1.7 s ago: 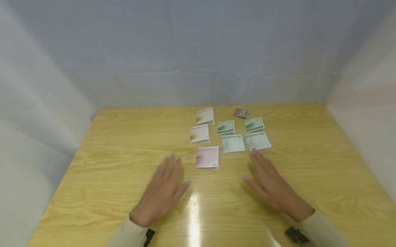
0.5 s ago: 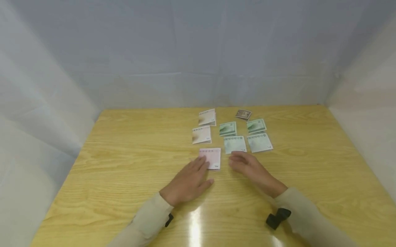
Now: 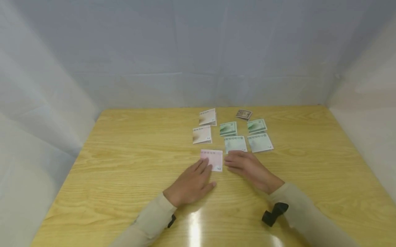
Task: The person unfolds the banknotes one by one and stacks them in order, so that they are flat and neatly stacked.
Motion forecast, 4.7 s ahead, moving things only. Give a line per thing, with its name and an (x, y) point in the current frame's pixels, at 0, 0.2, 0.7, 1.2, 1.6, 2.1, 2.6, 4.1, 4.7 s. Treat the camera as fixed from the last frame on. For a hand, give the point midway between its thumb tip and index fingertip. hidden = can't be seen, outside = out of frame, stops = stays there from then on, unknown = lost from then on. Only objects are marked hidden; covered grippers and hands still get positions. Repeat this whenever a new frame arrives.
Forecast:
pink 100 banknote: (212, 161) (213, 161) (213, 162) (216, 162) (218, 161) (220, 161) stops
left hand: (207, 172) (209, 173) (210, 174) (211, 174) (214, 172) (218, 163) (216, 156) (213, 158) (204, 157)

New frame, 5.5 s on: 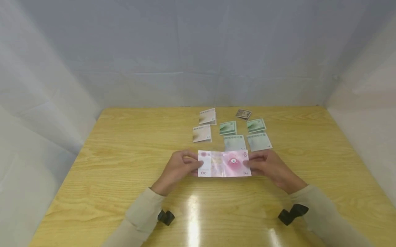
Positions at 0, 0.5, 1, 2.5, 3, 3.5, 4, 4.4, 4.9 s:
pink 100 banknote: (224, 164) (224, 172) (223, 174) stops
left hand: (196, 161) (197, 169) (196, 174) (194, 170) stops
right hand: (238, 161) (237, 168) (236, 172) (256, 149) (259, 140) stops

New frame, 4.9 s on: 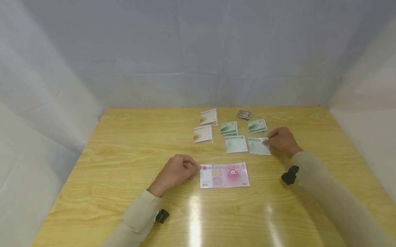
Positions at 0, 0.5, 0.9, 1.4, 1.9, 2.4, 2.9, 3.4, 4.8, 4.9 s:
green 50 banknote: (259, 146) (263, 144) (264, 144) (259, 146) (243, 156) (229, 158) (224, 158) (221, 157) (225, 161) (225, 162)
left hand: (194, 168) (195, 167) (195, 167) (200, 167) (211, 165) (218, 164) (218, 160) (219, 157) (207, 160) (205, 161)
right hand: (258, 140) (262, 137) (264, 136) (259, 138) (243, 147) (229, 149) (221, 149) (215, 151) (229, 153) (231, 153)

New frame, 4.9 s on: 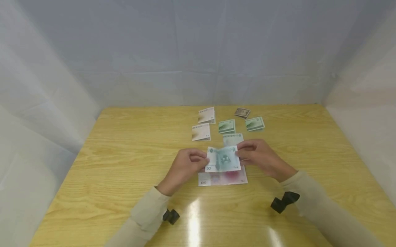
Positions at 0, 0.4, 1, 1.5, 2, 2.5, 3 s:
green 50 banknote: (223, 159) (224, 163) (222, 170) (222, 173) stops
left hand: (203, 159) (199, 163) (196, 170) (196, 174) (196, 176) (196, 169) unknown
right hand: (229, 151) (234, 155) (234, 162) (234, 165) (235, 165) (238, 157) unknown

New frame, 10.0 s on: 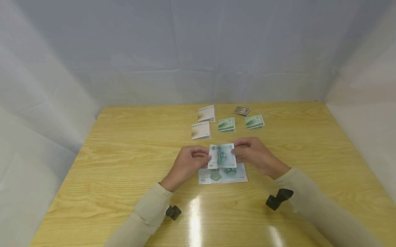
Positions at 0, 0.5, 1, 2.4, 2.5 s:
green 50 banknote: (222, 156) (223, 162) (222, 166) (222, 171) (222, 171)
left hand: (206, 155) (199, 160) (197, 165) (196, 173) (195, 172)
right hand: (226, 148) (231, 152) (232, 158) (235, 163) (234, 162)

